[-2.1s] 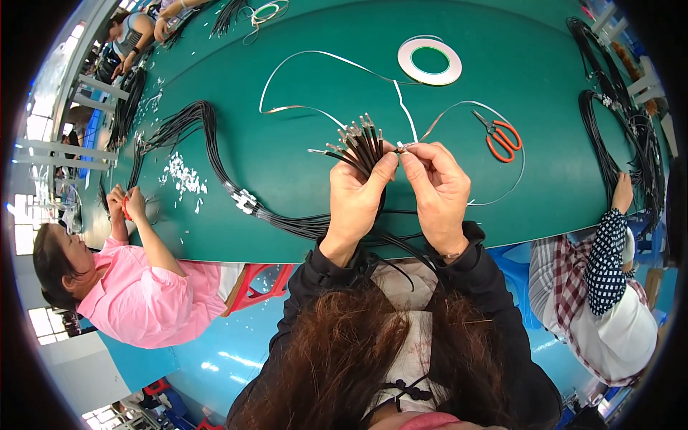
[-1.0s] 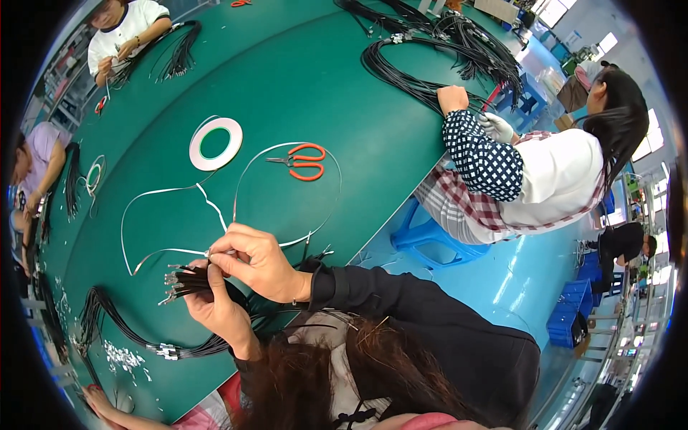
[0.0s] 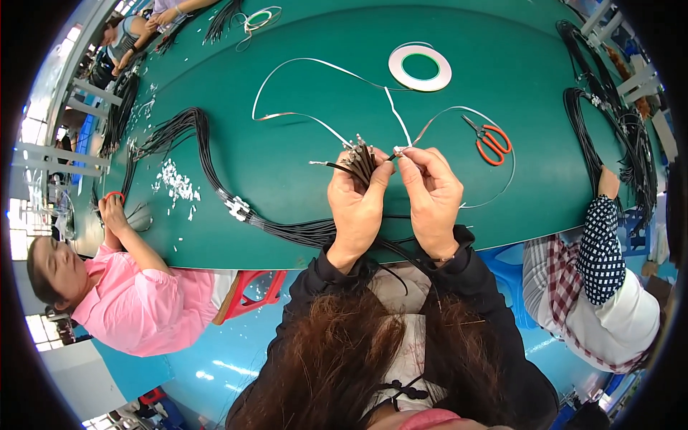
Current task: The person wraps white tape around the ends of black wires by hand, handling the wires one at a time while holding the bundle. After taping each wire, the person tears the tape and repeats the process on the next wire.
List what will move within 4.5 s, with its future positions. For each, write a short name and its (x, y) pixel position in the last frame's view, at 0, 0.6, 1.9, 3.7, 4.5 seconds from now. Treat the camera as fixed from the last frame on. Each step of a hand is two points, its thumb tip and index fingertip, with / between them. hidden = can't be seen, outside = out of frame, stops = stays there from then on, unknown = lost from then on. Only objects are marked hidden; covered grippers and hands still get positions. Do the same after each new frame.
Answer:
bundle of black wires: (362, 169) (361, 164) (369, 153) (378, 153) (387, 155)
strip of white tape: (409, 145) (408, 145) (404, 151) (411, 149) (416, 160)
left hand: (387, 164)/(380, 159) (389, 165)/(384, 160) (398, 165)/(394, 160) (399, 158)/(405, 168) (407, 162)/(411, 172)
right hand: (404, 163)/(401, 152) (404, 161)/(400, 153) (412, 164)/(403, 159) (421, 164)/(415, 157) (424, 165)/(419, 162)

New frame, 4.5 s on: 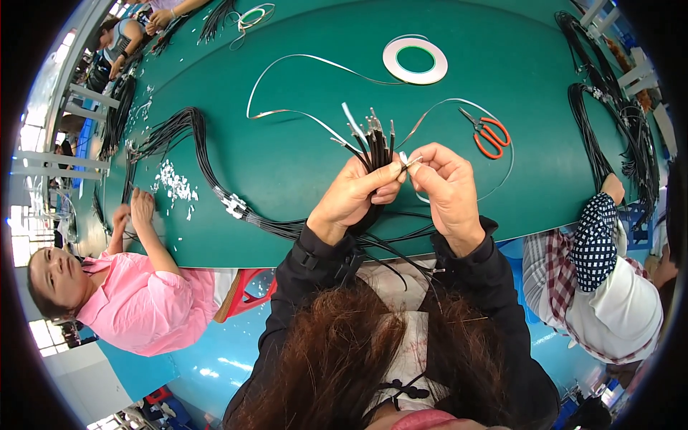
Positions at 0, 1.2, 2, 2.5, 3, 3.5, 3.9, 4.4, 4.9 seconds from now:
bundle of black wires: (376, 155) (371, 156) (370, 160) (369, 159) (334, 152) (343, 173) (336, 156) (350, 148) (351, 149)
strip of white tape: (405, 159) (411, 140) (411, 133) (409, 128) (411, 121) (394, 151) (401, 139) (396, 155) (393, 171)
left hand: (397, 162)/(400, 172) (394, 158)/(399, 160) (392, 158)/(393, 158) (389, 155)/(389, 160) (357, 145)/(363, 150) (370, 172)/(377, 175) (354, 151)/(361, 147) (370, 151)/(378, 150) (372, 152)/(379, 145)
right hand: (414, 164)/(409, 162) (405, 156)/(397, 140) (415, 146)/(410, 136) (414, 140)/(406, 135) (414, 143)/(413, 130) (385, 175)/(377, 168) (413, 160)/(402, 156) (410, 163)/(404, 161) (416, 161)/(413, 157)

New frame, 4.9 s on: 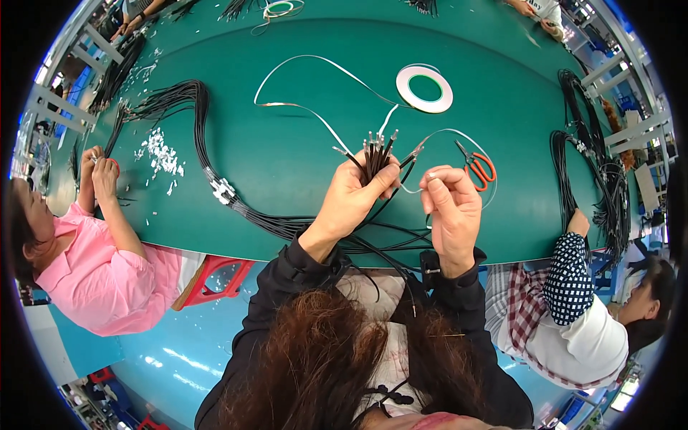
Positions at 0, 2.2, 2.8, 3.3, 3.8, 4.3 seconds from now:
bundle of black wires: (375, 161) (385, 174) (379, 178) (387, 189) (393, 194) (378, 183)
strip of white tape: (412, 189) (434, 155) (433, 157) (426, 163) (415, 161) (421, 159)
left hand: (396, 168)/(401, 164) (411, 172)/(415, 168) (406, 176)/(410, 171) (409, 183)/(414, 173) (414, 179)/(420, 165) (404, 174)/(407, 162)
right hand: (435, 184)/(433, 181) (428, 175)/(432, 168) (423, 176)/(428, 170) (423, 176)/(428, 174) (425, 172)/(425, 169) (418, 172)/(418, 169)

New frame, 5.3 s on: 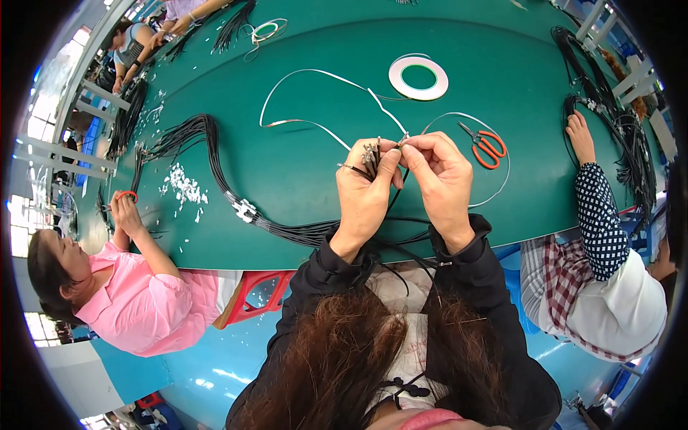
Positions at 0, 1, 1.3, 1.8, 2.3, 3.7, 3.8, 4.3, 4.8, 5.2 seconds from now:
strip of white tape: (405, 137) (399, 142) (399, 144) (403, 148) (403, 147) (399, 149) (400, 149) (403, 160) (439, 157) (429, 148)
left hand: (395, 153)/(396, 150) (391, 149)/(400, 151) (391, 151)/(399, 157) (402, 162)/(402, 162) (400, 162)/(401, 161) (383, 154)/(387, 174) (383, 153)/(388, 173) (390, 161)/(393, 181) (398, 163)/(402, 159) (399, 172)/(401, 168)
right hand: (409, 151)/(407, 148) (409, 153)/(406, 143) (409, 156)/(406, 147) (416, 159)/(413, 151) (416, 157)/(410, 149) (406, 159)/(402, 154) (407, 159)/(403, 154) (411, 163)/(407, 158) (459, 146)/(453, 139) (443, 154)/(437, 146)

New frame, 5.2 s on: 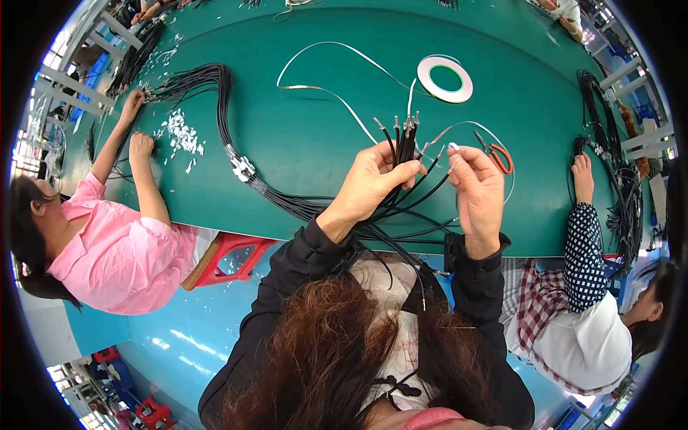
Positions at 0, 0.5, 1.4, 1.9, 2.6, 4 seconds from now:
bundle of black wires: (404, 149) (401, 156) (402, 153) (400, 161) (373, 141) (381, 161)
strip of white tape: (450, 147) (432, 157) (425, 149) (425, 148) (423, 148) (417, 165)
left hand: (417, 163)/(418, 159) (419, 172)/(422, 169) (418, 170)/(421, 172) (418, 169)/(418, 162) (395, 149)/(399, 144) (398, 174)/(403, 169)
right hand: (462, 157)/(459, 148) (427, 168)/(422, 163) (429, 162)/(419, 152) (424, 163)/(421, 153) (432, 161)/(421, 160) (421, 175)/(421, 171)

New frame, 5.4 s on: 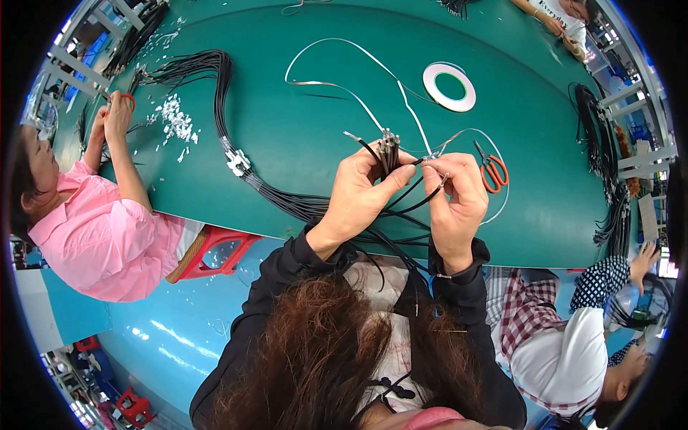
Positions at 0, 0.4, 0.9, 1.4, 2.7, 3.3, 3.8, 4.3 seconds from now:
bundle of black wires: (388, 159) (389, 167) (390, 177) (394, 192) (386, 161) (388, 164) stops

